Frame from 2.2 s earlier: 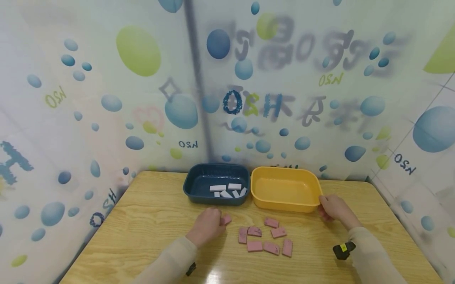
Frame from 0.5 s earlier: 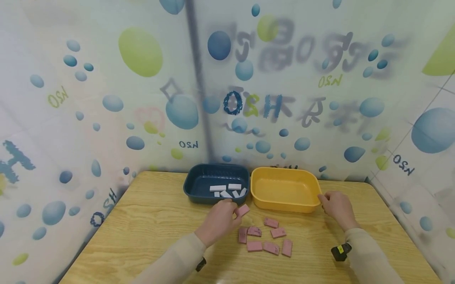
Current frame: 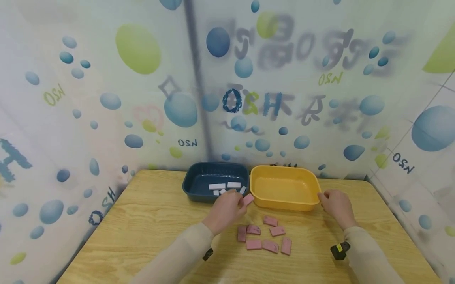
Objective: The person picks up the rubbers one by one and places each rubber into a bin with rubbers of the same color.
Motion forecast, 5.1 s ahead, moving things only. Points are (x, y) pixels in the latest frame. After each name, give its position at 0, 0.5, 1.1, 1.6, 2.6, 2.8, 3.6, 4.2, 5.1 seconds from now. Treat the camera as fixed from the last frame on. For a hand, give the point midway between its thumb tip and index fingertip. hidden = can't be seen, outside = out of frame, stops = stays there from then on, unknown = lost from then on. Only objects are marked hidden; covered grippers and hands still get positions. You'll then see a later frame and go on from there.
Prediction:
pink rubber eraser: (247, 200) (257, 192) (264, 189) (262, 193) (258, 196) stops
left hand: (240, 207) (249, 199) (256, 195) (255, 193) (254, 192) (251, 193) (237, 206) (238, 221) (237, 233)

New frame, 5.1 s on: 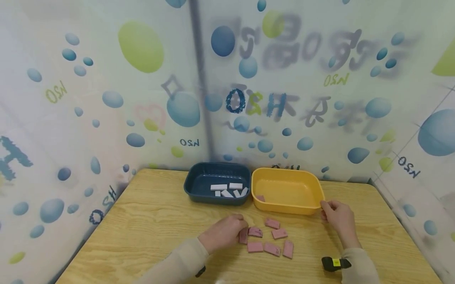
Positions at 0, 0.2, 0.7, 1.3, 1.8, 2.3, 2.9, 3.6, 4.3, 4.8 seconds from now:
pink rubber eraser: (243, 236) (243, 236) (243, 236) (243, 236) (242, 235) (251, 222) (262, 205) (270, 197) stops
left hand: (239, 235) (239, 235) (241, 236) (239, 238) (234, 233) (244, 221) (256, 206) (264, 198) stops

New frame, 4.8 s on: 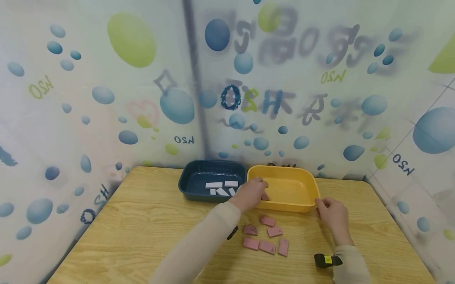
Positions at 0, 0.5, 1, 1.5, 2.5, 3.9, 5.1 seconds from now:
pink rubber eraser with dark marks: (250, 230) (250, 230) (250, 230) (250, 230) (251, 230) (254, 221) (264, 202)
left hand: (261, 194) (258, 197) (253, 207) (247, 225) (240, 232) (245, 224) (257, 203)

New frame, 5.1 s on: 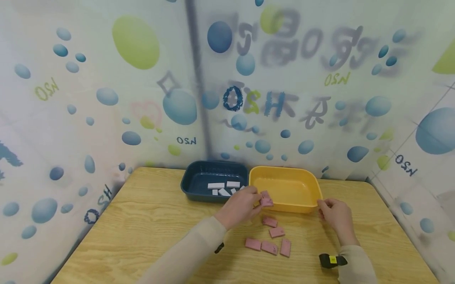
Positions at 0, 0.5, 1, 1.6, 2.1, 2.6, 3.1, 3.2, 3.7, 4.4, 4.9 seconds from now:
pink rubber eraser with dark marks: (267, 202) (271, 197) (278, 195) (275, 198) (272, 198) (269, 198) stops
left hand: (259, 203) (264, 200) (269, 198) (270, 194) (266, 193) (262, 203) (255, 214) (254, 218) (247, 236) (241, 246) (241, 244)

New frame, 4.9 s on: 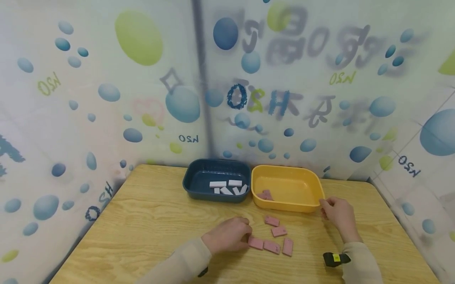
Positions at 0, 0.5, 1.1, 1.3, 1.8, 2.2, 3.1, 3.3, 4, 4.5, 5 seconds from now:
pink rubber eraser: (256, 243) (256, 242) (255, 236) (254, 234) (256, 227) (261, 221) (272, 207) (273, 202) (277, 196) (280, 195) (281, 194)
left hand: (244, 244) (245, 242) (245, 236) (245, 235) (247, 228) (252, 221) (265, 205) (266, 202) (269, 197) (271, 196) (272, 196)

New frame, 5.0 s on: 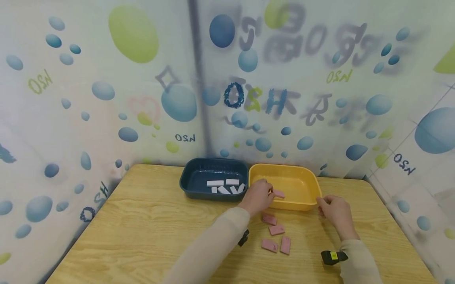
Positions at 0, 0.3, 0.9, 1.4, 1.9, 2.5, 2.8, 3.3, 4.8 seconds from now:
left hand: (270, 195) (271, 194) (274, 195) (271, 189) (268, 194) (269, 204) (266, 209) (264, 217) (262, 222)

